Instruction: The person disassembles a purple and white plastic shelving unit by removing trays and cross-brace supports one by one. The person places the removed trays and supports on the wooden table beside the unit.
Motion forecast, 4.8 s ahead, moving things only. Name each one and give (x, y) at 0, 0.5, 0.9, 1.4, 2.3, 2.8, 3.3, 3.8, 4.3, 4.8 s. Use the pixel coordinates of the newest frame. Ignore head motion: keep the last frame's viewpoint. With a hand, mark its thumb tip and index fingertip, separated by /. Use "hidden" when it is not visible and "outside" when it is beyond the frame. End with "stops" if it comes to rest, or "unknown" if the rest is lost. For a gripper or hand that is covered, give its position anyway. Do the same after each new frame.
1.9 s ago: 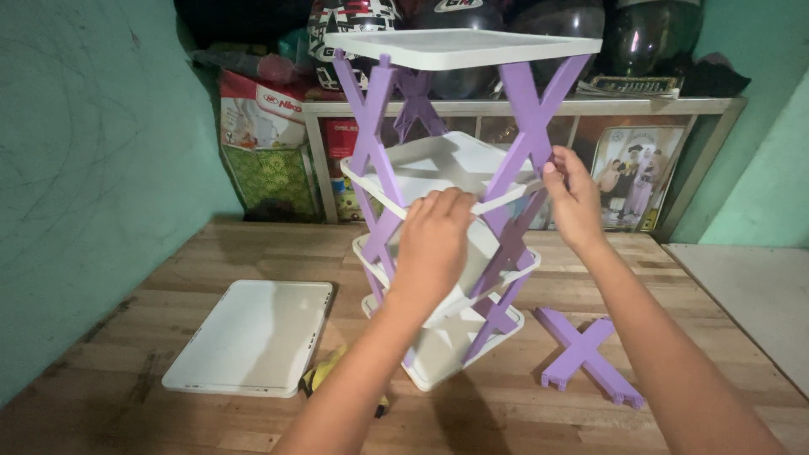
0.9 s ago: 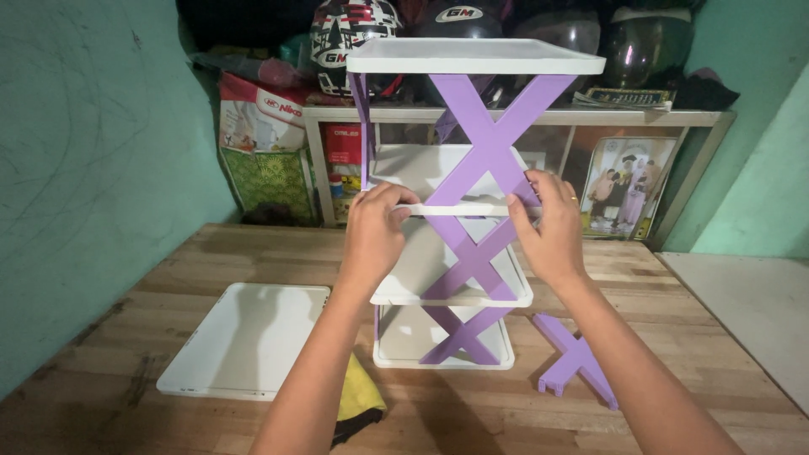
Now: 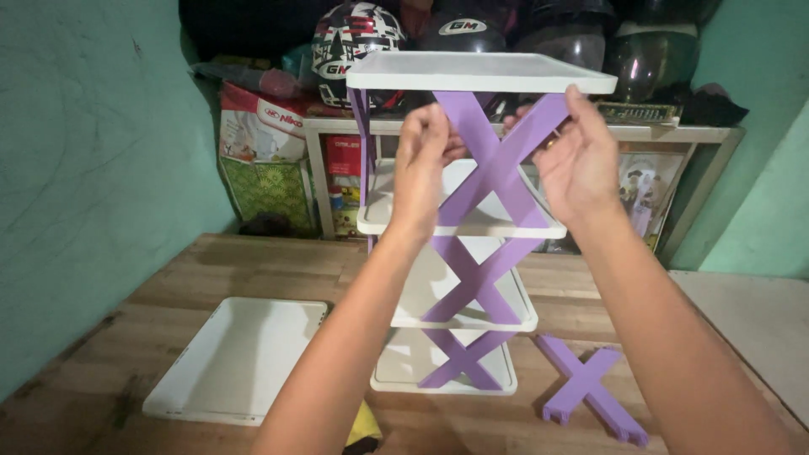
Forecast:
white plastic tray: (474, 70) (480, 66) (476, 68) (474, 72) (480, 87) (478, 87) (490, 57) (475, 14) (449, 92) (358, 231)
purple X-shaped cross brace: (497, 162) (500, 151) (496, 142) (489, 149) (495, 155) (499, 161) (472, 198) stops
left hand: (436, 110)/(450, 118) (443, 67)/(470, 82) (448, 76)/(468, 92) (448, 73)/(466, 94) (452, 66)/(469, 91) (455, 69)/(470, 94) (470, 49)/(484, 68) (486, 64)/(491, 70) (343, 197)/(367, 170) (234, 310)/(253, 278)
right hand: (577, 95)/(547, 96) (581, 67)/(539, 83) (573, 73)/(537, 87) (572, 72)/(543, 90) (573, 68)/(541, 91) (565, 72)/(539, 93) (586, 55)/(562, 59) (608, 22)/(584, 23) (579, 146)/(573, 117) (477, 281)/(474, 248)

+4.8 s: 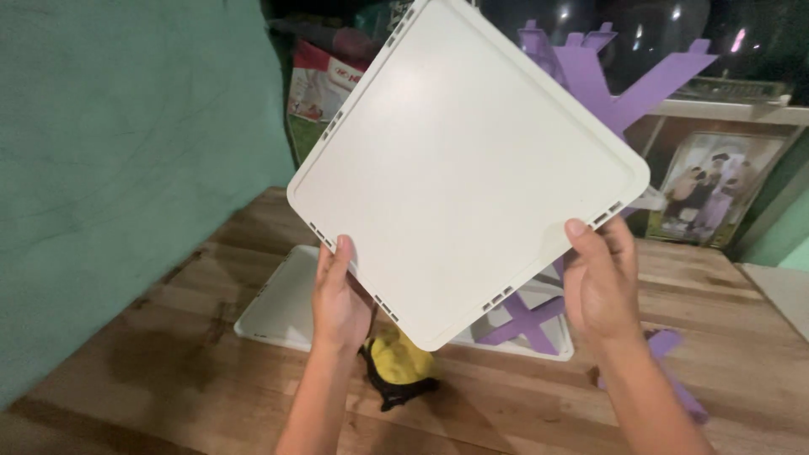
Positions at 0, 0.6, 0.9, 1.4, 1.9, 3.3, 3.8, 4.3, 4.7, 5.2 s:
white plastic tray: (461, 174) (343, 227) (312, 255) (308, 286) (311, 294) (314, 299) (313, 299) (314, 300) (315, 301) (321, 296)
left hand: (341, 240)/(352, 216) (286, 304)/(290, 286) (275, 316)/(272, 303) (282, 325)/(276, 324) (285, 324)/(280, 324) (291, 330)/(250, 338) (286, 333)/(247, 336) (288, 334)/(282, 341) (285, 333)/(276, 342) (294, 328)/(269, 317)
right hand: (575, 227)/(573, 197) (404, 313)/(430, 261) (349, 355)/(385, 288) (337, 359)/(370, 307) (339, 363)/(369, 320) (345, 359)/(369, 320) (343, 363)/(367, 323) (344, 366)/(368, 326) (345, 363)/(366, 326) (393, 323)/(403, 301)

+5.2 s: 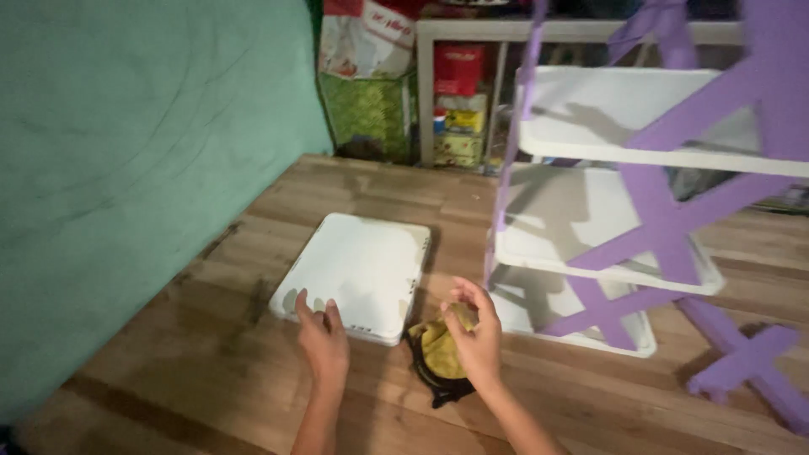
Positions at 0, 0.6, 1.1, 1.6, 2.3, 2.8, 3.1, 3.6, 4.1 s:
purple X-shaped cross brace: (769, 78) (769, 78) (775, 46) (761, 48) (769, 45) (780, 43) (799, 40) (798, 40) (806, 44)
left hand: (330, 304)/(303, 292) (495, 243)/(476, 209) (655, 171)/(621, 122) (656, 176)/(621, 135) (659, 175)/(617, 136) (659, 175)/(616, 137) (657, 176)/(616, 139) stops
right hand: (444, 306)/(456, 281) (663, 221)/(685, 187) (649, 162)/(645, 134) (643, 174)/(644, 149) (640, 179)/(638, 145) (646, 179)/(629, 148) (644, 181)/(646, 147) (645, 178)/(647, 139) (754, 135)/(780, 95)

